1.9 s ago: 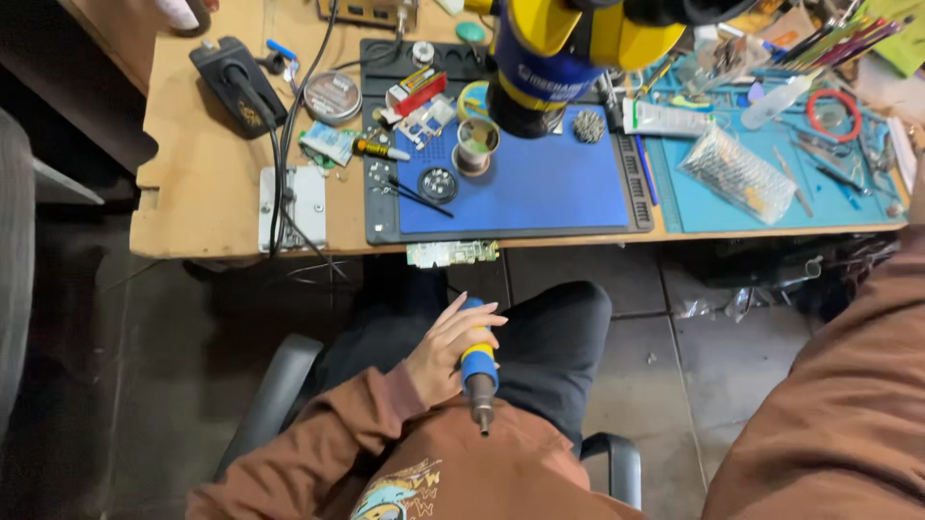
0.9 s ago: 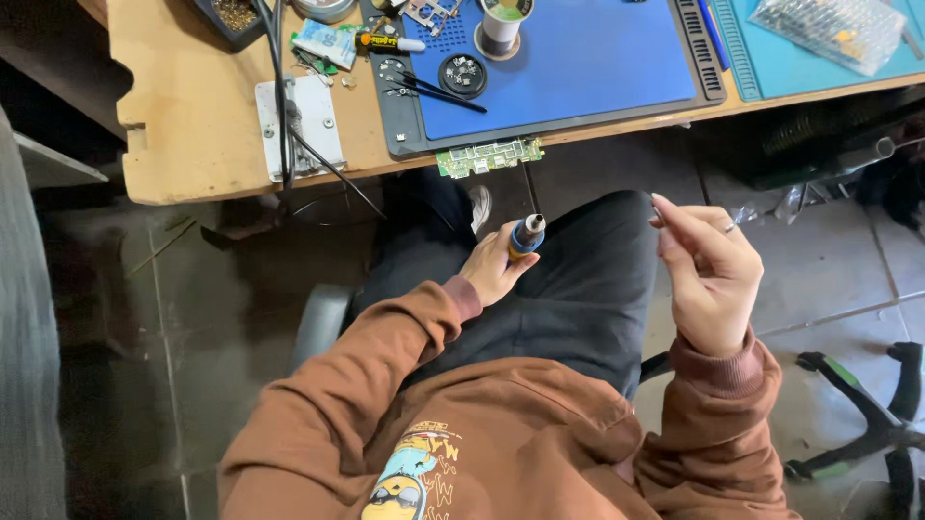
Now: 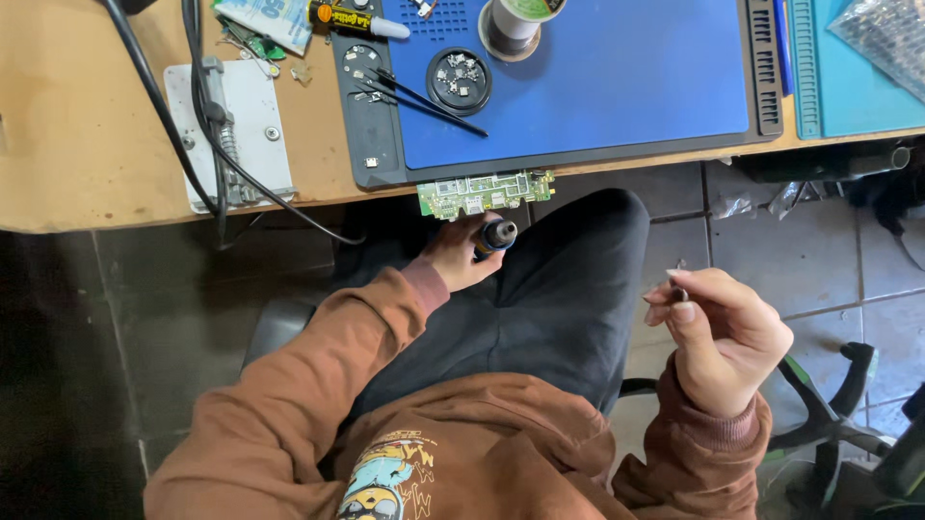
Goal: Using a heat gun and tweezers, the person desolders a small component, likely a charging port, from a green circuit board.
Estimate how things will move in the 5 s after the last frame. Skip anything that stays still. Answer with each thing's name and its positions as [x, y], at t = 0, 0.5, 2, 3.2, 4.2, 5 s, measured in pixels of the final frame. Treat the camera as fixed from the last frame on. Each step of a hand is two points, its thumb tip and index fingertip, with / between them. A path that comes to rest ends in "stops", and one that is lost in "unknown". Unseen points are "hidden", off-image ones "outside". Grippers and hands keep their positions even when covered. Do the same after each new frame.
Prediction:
silver metal tweezers: [679, 286] [653, 302] [627, 286] [621, 288] stops
left hand: [501, 251]/[504, 231] [503, 240]/[488, 234] [508, 243]/[484, 253] [506, 241]/[484, 249] [506, 238]/[483, 244] [509, 243]/[485, 240]
right hand: [680, 301]/[678, 277] [655, 313]/[659, 290] [622, 316]/[653, 288] [615, 319]/[637, 286] stops

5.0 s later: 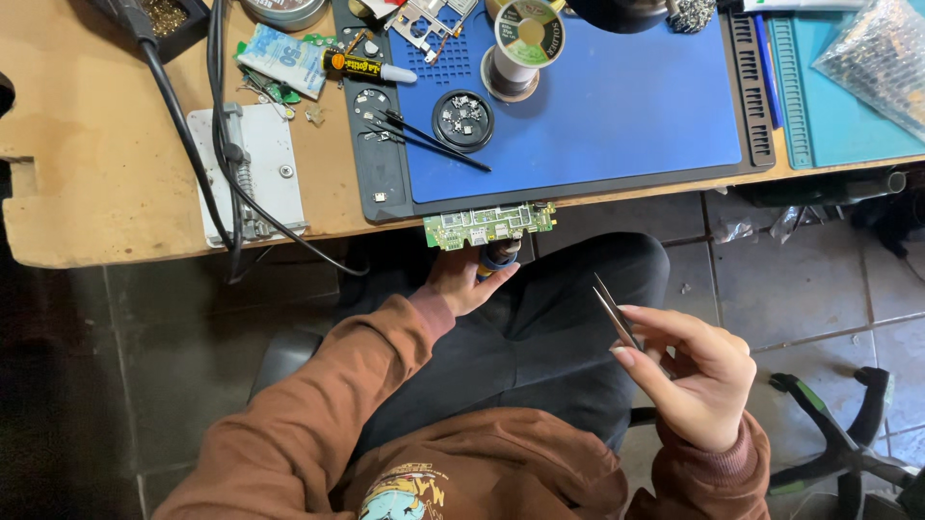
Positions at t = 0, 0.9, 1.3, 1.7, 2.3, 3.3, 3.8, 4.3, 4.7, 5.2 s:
blue and yellow heat gun: [497, 257] [497, 257] [498, 255] [499, 255] [510, 277] hidden hidden [512, 281] [506, 262] [503, 256]
silver metal tweezers: [617, 318] [616, 317] [615, 319] [615, 318] [609, 319] [645, 315] [641, 308] [653, 325] [655, 337] [625, 315]
left hand: [512, 271]/[489, 268] [512, 269]/[487, 275] [512, 268]/[487, 276] [513, 268]/[490, 270] [515, 290]/[503, 287] [515, 309]/[518, 329] [523, 308]/[526, 295] [513, 291]/[483, 309] [517, 276]/[496, 276] [518, 267]/[495, 269]
right hand: [615, 347]/[632, 314] [613, 347]/[631, 314] [612, 348]/[630, 314] [612, 347]/[628, 314] [606, 344]/[619, 315] [642, 341]/[658, 309] [641, 335]/[659, 305] [649, 349]/[670, 318] [647, 366]/[671, 332] [626, 342]/[643, 326]

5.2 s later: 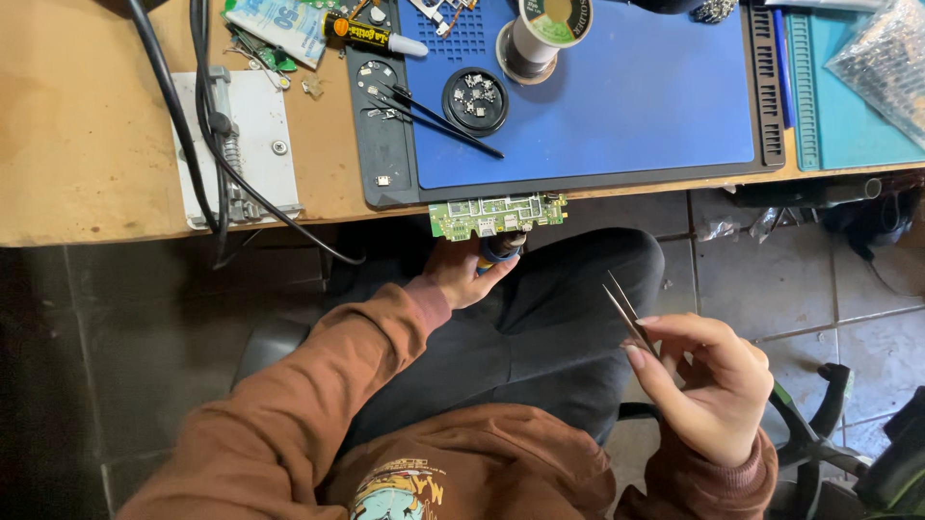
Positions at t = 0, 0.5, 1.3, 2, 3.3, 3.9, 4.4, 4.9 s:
silver metal tweezers: [630, 318] [623, 315] [612, 313] [564, 272] [562, 265] stops
right hand: [630, 345]/[649, 330] [624, 344]/[644, 322] [612, 340]/[629, 310] [574, 293]/[579, 282] [570, 285]/[576, 278] stops

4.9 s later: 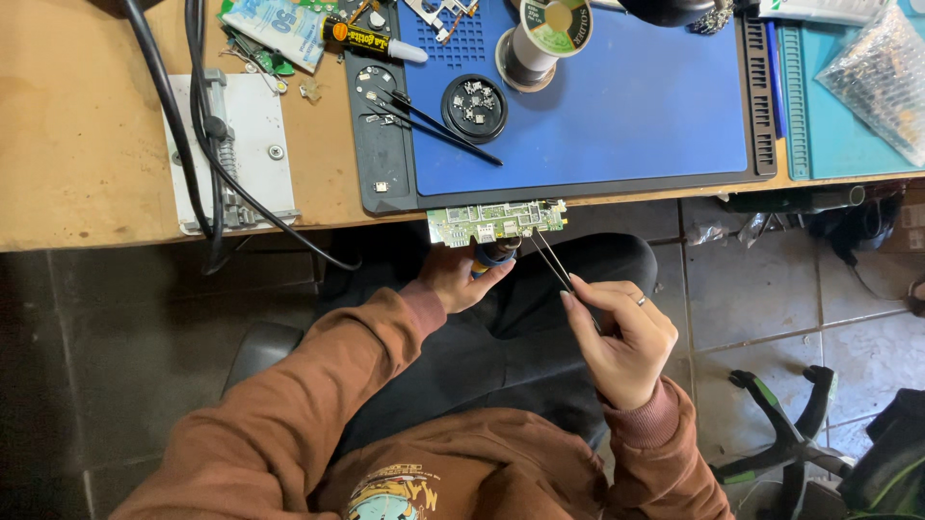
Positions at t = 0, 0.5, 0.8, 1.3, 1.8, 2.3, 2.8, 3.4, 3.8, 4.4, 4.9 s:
silver metal tweezers: [558, 270] [559, 271] [559, 270] [558, 270] [559, 270] [560, 269] [561, 271] [587, 264] stops
right hand: [566, 291]/[571, 283] [567, 291]/[574, 283] [566, 291]/[573, 284] [565, 292]/[573, 283] [566, 291]/[573, 283] [567, 291]/[574, 283] [570, 293]/[577, 285] [603, 292]/[602, 279] stops

